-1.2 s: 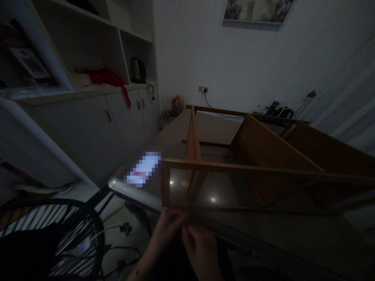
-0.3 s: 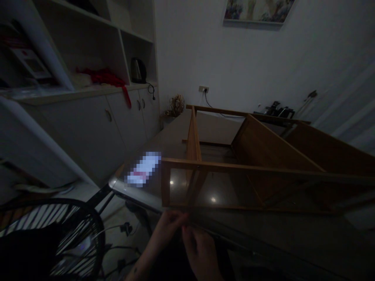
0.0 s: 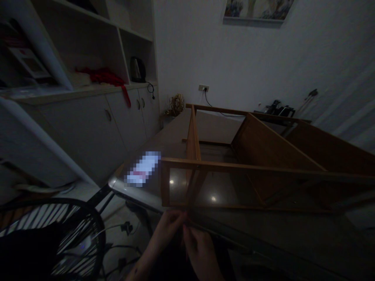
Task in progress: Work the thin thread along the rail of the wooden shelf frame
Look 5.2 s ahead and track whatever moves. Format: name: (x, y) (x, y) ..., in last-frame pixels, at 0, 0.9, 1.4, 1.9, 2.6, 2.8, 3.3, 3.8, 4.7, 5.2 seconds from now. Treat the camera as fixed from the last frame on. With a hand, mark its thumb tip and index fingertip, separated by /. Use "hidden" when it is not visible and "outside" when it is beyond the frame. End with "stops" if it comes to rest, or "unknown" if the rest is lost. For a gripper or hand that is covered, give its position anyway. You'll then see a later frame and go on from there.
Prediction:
right hand: (186, 227)/(179, 238) (187, 229)/(180, 229) (188, 227)/(182, 230) (186, 229)/(185, 237) (187, 228)/(183, 235) (187, 230)/(184, 235) (187, 228)/(182, 233) (185, 229)/(184, 234) (185, 229)/(182, 231) (187, 226)/(181, 236)

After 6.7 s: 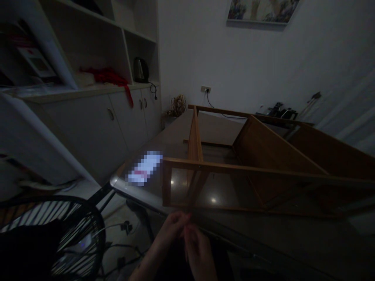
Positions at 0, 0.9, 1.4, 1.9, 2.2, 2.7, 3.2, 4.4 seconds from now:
left hand: (190, 214)/(185, 227) (188, 215)/(192, 223) (187, 212)/(192, 219) (187, 212)/(190, 221) (188, 212)/(190, 220) (187, 211)/(191, 216) stops
right hand: (187, 230)/(181, 235) (186, 228)/(183, 224) (190, 223)/(184, 237) (186, 228)/(181, 223) (185, 229)/(181, 230) (192, 230)/(190, 224) (185, 228)/(184, 226) (189, 230)/(186, 234)

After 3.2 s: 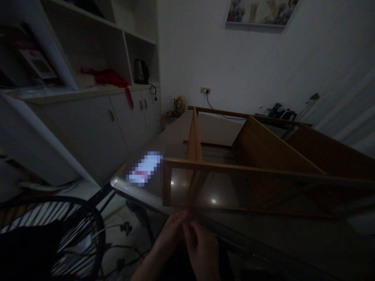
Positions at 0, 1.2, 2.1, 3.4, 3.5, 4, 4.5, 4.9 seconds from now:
right hand: (185, 228)/(184, 226) (189, 230)/(186, 234) (188, 227)/(183, 220) (183, 232)/(179, 230) (185, 228)/(180, 224) (184, 226)/(180, 232) (185, 224)/(180, 227) (185, 223)/(177, 226)

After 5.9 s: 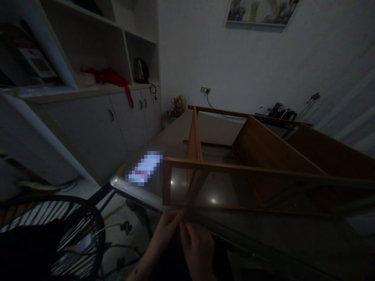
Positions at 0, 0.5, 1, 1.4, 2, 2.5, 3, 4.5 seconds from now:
left hand: (187, 210)/(189, 219) (188, 210)/(189, 222) (187, 211)/(187, 224) (186, 211)/(184, 226) (189, 213)/(187, 224) (189, 212)/(186, 225) (188, 211)/(187, 223) (189, 213)/(190, 222)
right hand: (185, 226)/(182, 229) (186, 225)/(182, 228) (185, 224)/(180, 223) (185, 223)/(180, 219) (185, 223)/(182, 223) (188, 224)/(183, 233) (187, 220)/(183, 236) (182, 228)/(178, 224)

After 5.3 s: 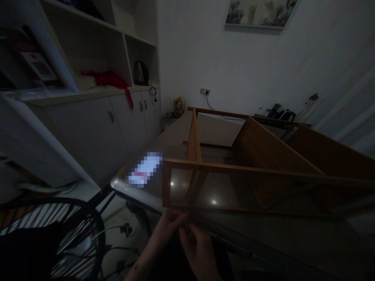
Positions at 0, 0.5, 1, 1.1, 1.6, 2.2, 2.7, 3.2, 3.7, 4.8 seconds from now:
right hand: (181, 230)/(177, 229) (183, 226)/(179, 236) (184, 226)/(182, 231) (186, 226)/(182, 233) (184, 226)/(180, 233) (187, 226)/(181, 237) (190, 227)/(185, 239) (185, 227)/(180, 232) (187, 226)/(181, 234) (187, 227)/(183, 231)

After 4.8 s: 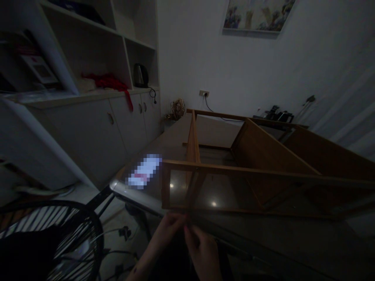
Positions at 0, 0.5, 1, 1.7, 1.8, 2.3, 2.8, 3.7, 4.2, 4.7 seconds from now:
right hand: (187, 229)/(182, 234) (192, 227)/(183, 233) (191, 227)/(182, 228) (184, 231)/(187, 239) (186, 230)/(187, 239) (185, 229)/(180, 235) (178, 235)/(184, 234) (184, 231)/(182, 233) (181, 233)/(186, 237) (190, 228)/(182, 227)

